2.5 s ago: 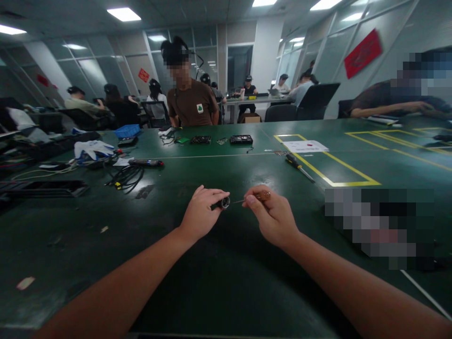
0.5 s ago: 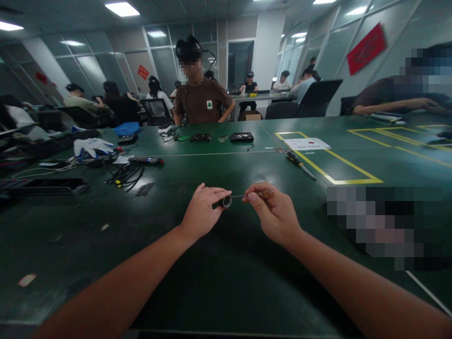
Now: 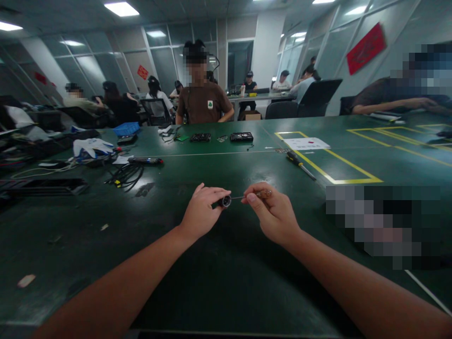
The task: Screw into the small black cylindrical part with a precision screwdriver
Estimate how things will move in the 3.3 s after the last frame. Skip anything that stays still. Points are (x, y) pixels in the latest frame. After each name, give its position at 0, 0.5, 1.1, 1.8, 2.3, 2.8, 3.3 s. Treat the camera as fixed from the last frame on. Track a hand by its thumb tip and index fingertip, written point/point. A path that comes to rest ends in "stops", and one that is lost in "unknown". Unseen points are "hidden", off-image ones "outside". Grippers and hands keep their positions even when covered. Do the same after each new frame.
small black cylindrical part with silver rim: (223, 202) (223, 201) (223, 202) (223, 203) (224, 201) (221, 200) (243, 221)
precision screwdriver with copper-colored handle: (251, 196) (251, 197) (251, 195) (252, 196) (250, 197) (249, 198) (266, 185)
left hand: (223, 203)/(231, 193) (223, 203)/(231, 193) (223, 202)/(231, 193) (223, 203)/(232, 195) (225, 204)/(231, 193) (224, 205)/(229, 191) (238, 222)/(251, 214)
right hand: (249, 194)/(245, 196) (248, 194)/(246, 197) (249, 194)/(245, 196) (250, 194)/(246, 198) (246, 196)/(243, 198) (245, 198)/(243, 200) (267, 182)/(262, 183)

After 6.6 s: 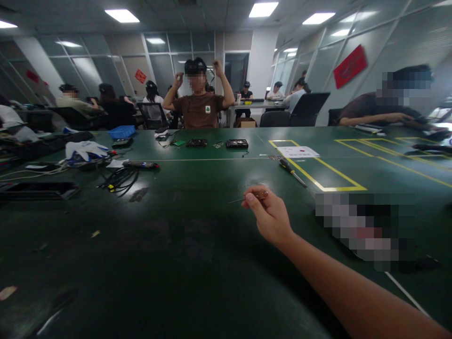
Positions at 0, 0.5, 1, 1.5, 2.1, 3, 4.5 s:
precision screwdriver with copper-colored handle: (249, 198) (250, 198) (250, 198) (259, 201) (251, 202) (250, 205) (249, 206)
right hand: (247, 195)/(245, 197) (248, 194)/(244, 197) (248, 194)/(245, 196) (259, 184)/(255, 195) (248, 201)/(245, 203) (245, 203)/(243, 207) (243, 204)/(241, 207)

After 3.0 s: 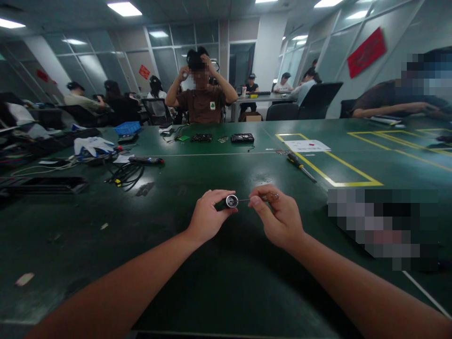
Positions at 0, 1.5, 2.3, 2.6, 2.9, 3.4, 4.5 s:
precision screwdriver with copper-colored handle: (258, 199) (256, 200) (261, 187) (255, 198) (255, 197) (252, 200) (250, 207)
left hand: (236, 208)/(236, 194) (235, 209)/(237, 194) (233, 208)/(236, 192) (233, 208)/(236, 193) (232, 207)/(236, 193) (232, 206)/(233, 191) (227, 203)/(230, 192)
right hand: (252, 197)/(250, 201) (250, 199)/(248, 202) (263, 178)/(260, 185) (251, 196)/(247, 198) (250, 195)/(246, 197) (247, 201)/(243, 203) (241, 205)/(236, 206)

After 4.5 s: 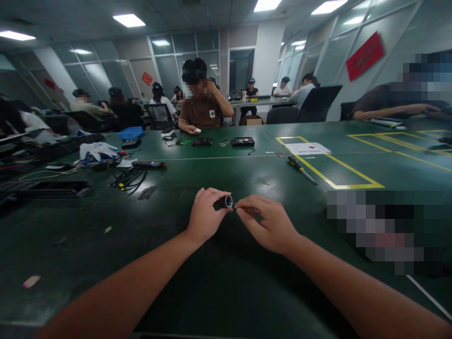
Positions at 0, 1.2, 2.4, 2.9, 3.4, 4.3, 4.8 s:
precision screwdriver with copper-colored handle: (250, 210) (251, 197) (250, 202) (249, 202) (248, 206) (249, 202) (250, 202)
right hand: (241, 208)/(236, 208) (248, 195)/(244, 196) (245, 203)/(240, 205) (242, 201)/(237, 201) (239, 205)/(234, 204) (243, 202)/(239, 204) (245, 201)/(241, 204)

